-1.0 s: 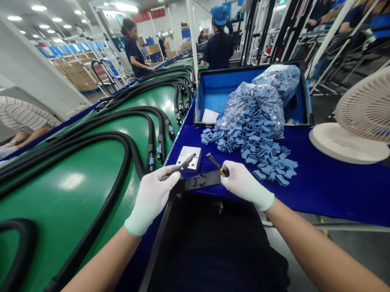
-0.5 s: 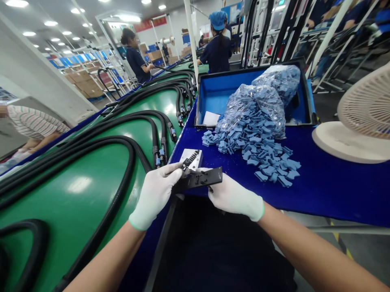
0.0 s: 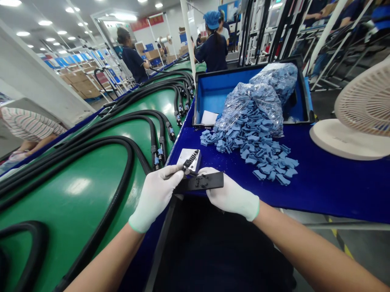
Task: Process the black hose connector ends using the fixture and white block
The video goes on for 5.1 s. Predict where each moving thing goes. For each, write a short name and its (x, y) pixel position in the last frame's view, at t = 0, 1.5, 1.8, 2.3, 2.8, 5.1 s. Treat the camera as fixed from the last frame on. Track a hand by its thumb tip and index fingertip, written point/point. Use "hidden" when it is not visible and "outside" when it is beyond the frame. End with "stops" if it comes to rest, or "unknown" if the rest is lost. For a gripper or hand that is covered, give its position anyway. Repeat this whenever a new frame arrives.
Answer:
black corrugated hose with connector: (186, 185) (202, 172) (208, 173) (207, 171) (147, 137) (143, 164)
black corrugated hose with connector: (82, 260) (82, 260) (82, 260) (82, 260) (82, 260) (99, 251)
left hand: (184, 169)/(185, 164) (196, 170)/(201, 161) (202, 178)/(209, 173) (203, 180)/(199, 171) (168, 140)/(167, 138) (117, 221)/(112, 218)

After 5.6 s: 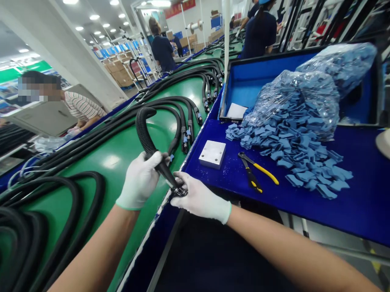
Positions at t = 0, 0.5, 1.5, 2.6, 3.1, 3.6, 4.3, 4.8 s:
black corrugated hose with connector: (161, 166) (204, 189) (212, 175) (224, 166) (232, 166) (244, 165) (209, 172) (196, 111)
yellow-handled pliers: (254, 170) (254, 170) (227, 162) hidden hidden (258, 169) stops
left hand: (159, 152)/(159, 152) (202, 176)/(206, 173) (212, 157)/(211, 153) (224, 148)/(221, 141) (223, 144)/(223, 138) (231, 169)/(237, 166) (205, 157)/(208, 159) (208, 119)/(205, 116)
right hand: (174, 205)/(172, 176) (233, 182)/(236, 178) (234, 180)/(216, 175) (231, 172)/(229, 173) (238, 175)/(236, 153) (235, 180)/(231, 154) (229, 188)/(231, 176) (251, 138)/(247, 140)

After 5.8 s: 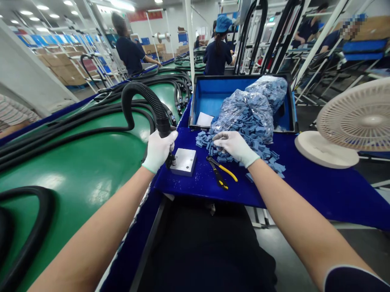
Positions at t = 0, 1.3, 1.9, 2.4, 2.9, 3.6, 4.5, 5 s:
black corrugated hose with connector: (163, 127) (157, 127) (143, 167) stops
black corrugated hose with connector: hidden hidden (7, 259) (7, 259) outside outside (173, 201) (175, 190)
black corrugated hose with connector: hidden hidden hidden outside outside outside (88, 223) (88, 223)
bunch of black hoses: hidden hidden outside outside outside (27, 241) (70, 202) (70, 202)
yellow-handled pliers: (221, 171) (221, 171) (221, 171) (221, 171) (221, 171) (221, 171) (221, 171) (215, 164)
small blue plastic clip: (216, 140) (169, 151) (139, 175) (141, 173) stops
left hand: (178, 133)/(176, 131) (160, 128)/(162, 127) (144, 158)/(143, 152) (58, 263)/(31, 248) outside (107, 233)/(95, 223) (169, 201)/(179, 195) (177, 172)/(177, 166)
right hand: (215, 144)/(213, 142) (170, 156)/(178, 158) (175, 162)/(175, 162) (175, 167)/(175, 165) (174, 166)/(175, 165) (176, 164)/(176, 164) (196, 211)/(188, 205) (218, 172)/(217, 170)

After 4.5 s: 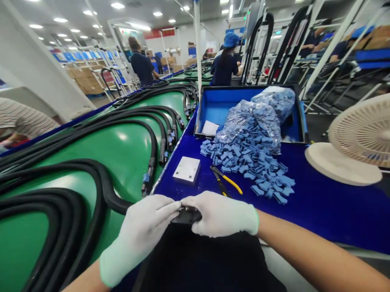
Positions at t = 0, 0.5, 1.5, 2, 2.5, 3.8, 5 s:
black corrugated hose with connector: (174, 215) (177, 202) (180, 199) (182, 191) (185, 188) (196, 204) (155, 135)
yellow-handled pliers: (224, 180) (219, 175) (198, 189) (198, 182) hidden (220, 191) (220, 191)
left hand: (171, 212)/(181, 207) (180, 182)/(181, 175) (184, 169)/(190, 169) (190, 169)/(189, 162) (188, 161)/(190, 159) (198, 196)/(197, 169) (174, 140)/(172, 136)
right hand: (198, 225)/(189, 218) (222, 182)/(221, 181) (201, 197)/(199, 197) (203, 191)/(200, 191) unknown

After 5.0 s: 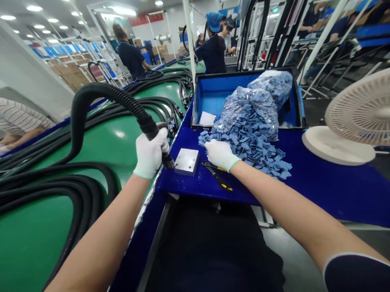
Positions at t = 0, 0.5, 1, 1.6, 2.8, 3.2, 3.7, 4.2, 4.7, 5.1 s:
black corrugated hose with connector: (148, 127) (169, 132) (167, 129) (148, 146) stops
black corrugated hose with connector: hidden hidden hidden (96, 241) (155, 175) (180, 196) (183, 182) (192, 180) (194, 180) (193, 173)
yellow-handled pliers: (217, 174) (217, 174) (217, 174) (217, 174) (217, 174) (217, 167) (209, 174) (204, 171) (203, 173) hidden
small blue plastic clip: hidden (191, 153) (175, 150) (152, 152) stops
left hand: (169, 132)/(167, 129) (179, 136)/(177, 136) (179, 136)/(178, 137) (124, 197)/(113, 191) (135, 169)/(126, 159) (179, 187)/(180, 184) (184, 167)/(184, 163) (188, 166)/(188, 163) (196, 157)/(195, 153) (198, 157)/(194, 150)
right hand: (209, 153)/(208, 150) (192, 158)/(191, 158) (173, 158)/(181, 159) (176, 158)/(181, 159) (178, 207)/(171, 197) (209, 183)/(215, 179) (217, 186)/(197, 185) (211, 184)/(196, 178) (205, 179)/(205, 181) (220, 180)/(215, 172)

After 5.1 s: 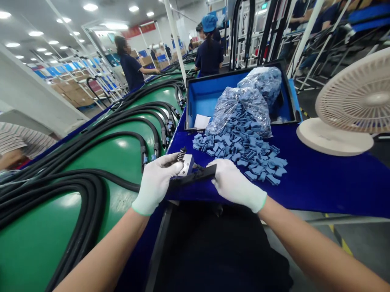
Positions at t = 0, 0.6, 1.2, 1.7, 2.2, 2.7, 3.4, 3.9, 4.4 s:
black corrugated hose with connector: (180, 181) (194, 187) (183, 175) (167, 155) (155, 140) (155, 140) (127, 169) (134, 179) (140, 175)
small blue plastic clip: hidden hidden hidden hidden (200, 165) (167, 159) (130, 178) (136, 187) (140, 184)
left hand: (185, 164)/(183, 156) (196, 187)/(204, 184) (193, 189)/(193, 185) unknown
right hand: (211, 184)/(205, 177) (200, 199)/(199, 178) (201, 190)/(203, 173) (219, 164)/(217, 163) (198, 169)/(195, 168) (166, 165)/(175, 166) (169, 170)/(168, 166) stops

